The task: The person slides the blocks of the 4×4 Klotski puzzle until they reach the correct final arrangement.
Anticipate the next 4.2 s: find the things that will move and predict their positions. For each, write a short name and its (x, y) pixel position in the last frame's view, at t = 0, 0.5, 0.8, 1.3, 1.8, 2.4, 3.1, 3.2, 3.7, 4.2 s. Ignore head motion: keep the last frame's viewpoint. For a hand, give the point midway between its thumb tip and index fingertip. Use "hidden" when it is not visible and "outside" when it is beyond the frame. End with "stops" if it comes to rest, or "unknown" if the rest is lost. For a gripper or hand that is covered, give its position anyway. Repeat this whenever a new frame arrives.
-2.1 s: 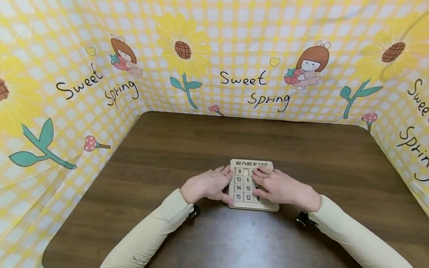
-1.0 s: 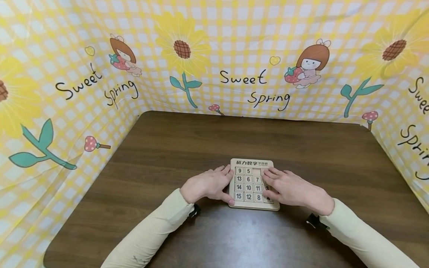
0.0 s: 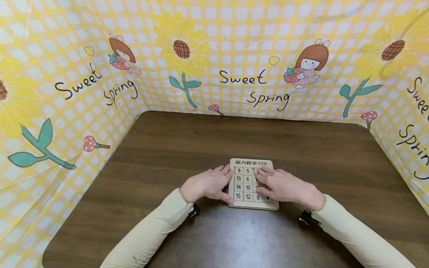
right hand: (248, 181) (250, 181) (258, 186) (258, 185) (253, 184) (255, 183) (258, 177) (257, 178) (260, 196) (262, 196)

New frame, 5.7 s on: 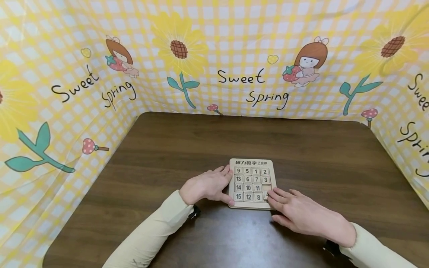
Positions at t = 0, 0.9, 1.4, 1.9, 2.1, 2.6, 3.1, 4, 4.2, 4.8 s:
wooden number 8 tile: (258, 197) (259, 197) (267, 197) hidden hidden hidden hidden hidden hidden hidden
wooden number 15 tile: (239, 197) (239, 197) (239, 197) (239, 197) (239, 197) (239, 197) (239, 197) (243, 197) (248, 197) hidden
right hand: (261, 206) (254, 207) (264, 206) (248, 207) (244, 208) (251, 207) (249, 205) (241, 204) (246, 203) (238, 198)

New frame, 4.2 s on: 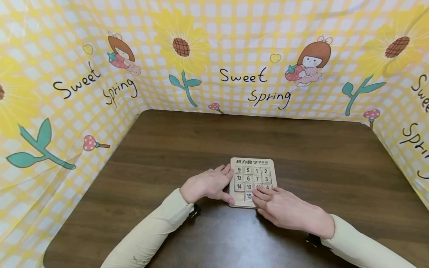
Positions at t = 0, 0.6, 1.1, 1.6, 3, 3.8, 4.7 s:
wooden number 14 tile: (239, 186) (239, 186) (239, 187) (239, 195) stops
right hand: (246, 203) (238, 197) (235, 199) (236, 205) (235, 195) (235, 182) (235, 188)

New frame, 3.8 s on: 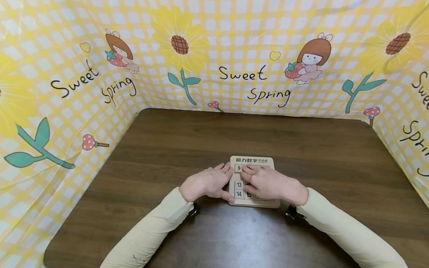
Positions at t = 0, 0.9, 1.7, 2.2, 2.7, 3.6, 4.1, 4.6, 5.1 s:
right hand: (235, 180) (235, 186) (236, 182) (236, 179) (231, 179) (249, 179) (243, 178) (246, 177) (260, 178)

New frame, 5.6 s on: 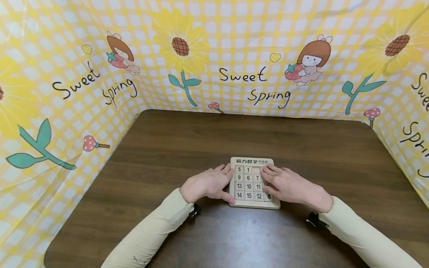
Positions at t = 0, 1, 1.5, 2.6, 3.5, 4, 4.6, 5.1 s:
wooden number 3 tile: (267, 179) (267, 179) (267, 179) hidden (266, 171) stops
wooden number 4 tile: (268, 187) (268, 187) (268, 187) (268, 187) (268, 187) (268, 187) (267, 184) (266, 178)
right hand: (254, 179) (251, 181) (262, 185) (254, 183) (259, 179) (263, 195) (262, 193) (262, 188)

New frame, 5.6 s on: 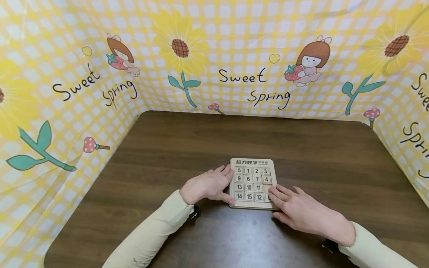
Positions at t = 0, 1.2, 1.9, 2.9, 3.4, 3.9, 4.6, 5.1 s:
wooden number 8 tile: (268, 197) (268, 188) (268, 187) (268, 187) (268, 187) (268, 187) hidden hidden
wooden number 15 tile: (249, 197) (249, 197) (249, 197) (250, 196) (259, 196) hidden hidden hidden
wooden number 14 tile: (239, 197) (239, 197) (239, 197) (239, 197) (239, 197) (239, 197) (245, 196) (250, 197)
right hand: (263, 202) (261, 198) (252, 209) (244, 207) (254, 207) (243, 204) (241, 204) (244, 199)

